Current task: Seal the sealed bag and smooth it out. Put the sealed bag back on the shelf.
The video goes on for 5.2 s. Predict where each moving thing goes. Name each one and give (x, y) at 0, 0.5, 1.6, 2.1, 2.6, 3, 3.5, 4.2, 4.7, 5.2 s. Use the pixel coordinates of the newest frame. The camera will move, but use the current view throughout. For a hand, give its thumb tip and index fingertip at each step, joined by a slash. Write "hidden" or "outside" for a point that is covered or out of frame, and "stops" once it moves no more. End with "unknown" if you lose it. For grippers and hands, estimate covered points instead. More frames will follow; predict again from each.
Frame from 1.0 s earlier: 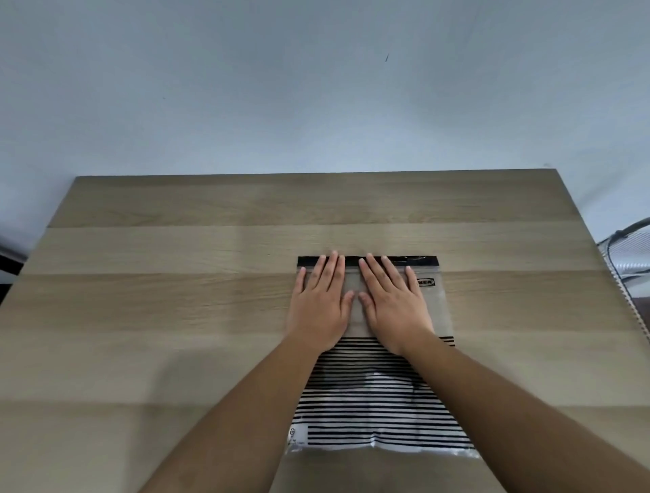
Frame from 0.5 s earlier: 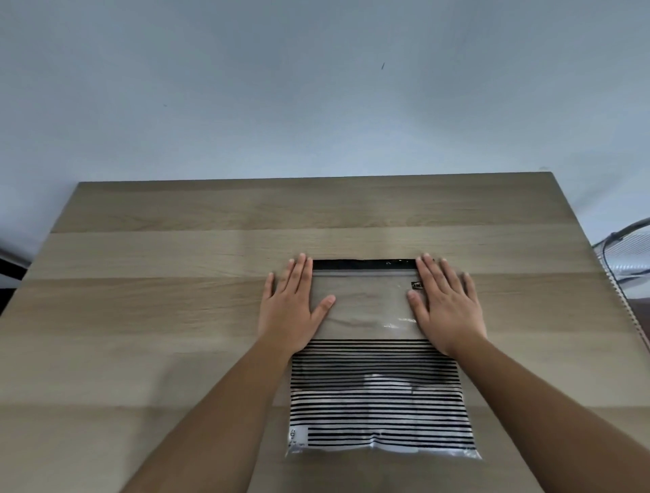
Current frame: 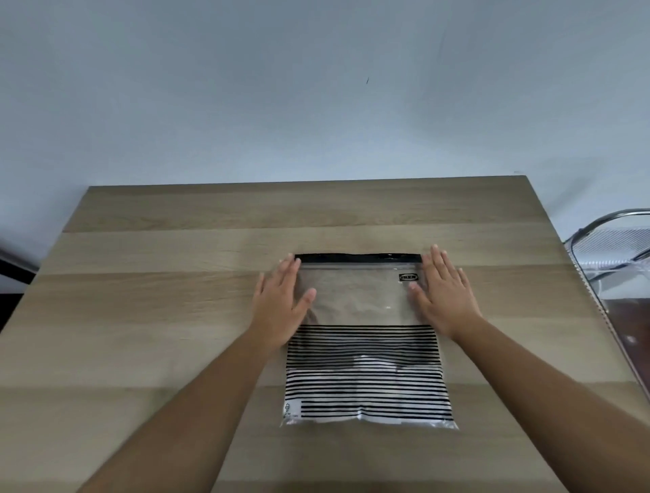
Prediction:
clear zip bag with black stripes: (363, 332) (363, 332) (363, 332) (363, 332) (363, 332) (363, 332) (363, 330) (413, 333) outside outside
left hand: (311, 285)/(296, 254) (343, 385)/(333, 340) (347, 294)/(338, 262) (332, 300)/(312, 262) (324, 301)/(297, 261) (306, 333)/(289, 321) (307, 333)/(292, 295) (351, 347)/(349, 285) (593, 338)/(578, 265) outside/(646, 292)
right hand: (410, 280)/(427, 249) (354, 389)/(357, 341) (349, 291)/(348, 262) (385, 290)/(389, 258) (404, 289)/(412, 258) (423, 333)/(439, 327) (430, 343)/(435, 331) (490, 370)/(482, 312) outside outside

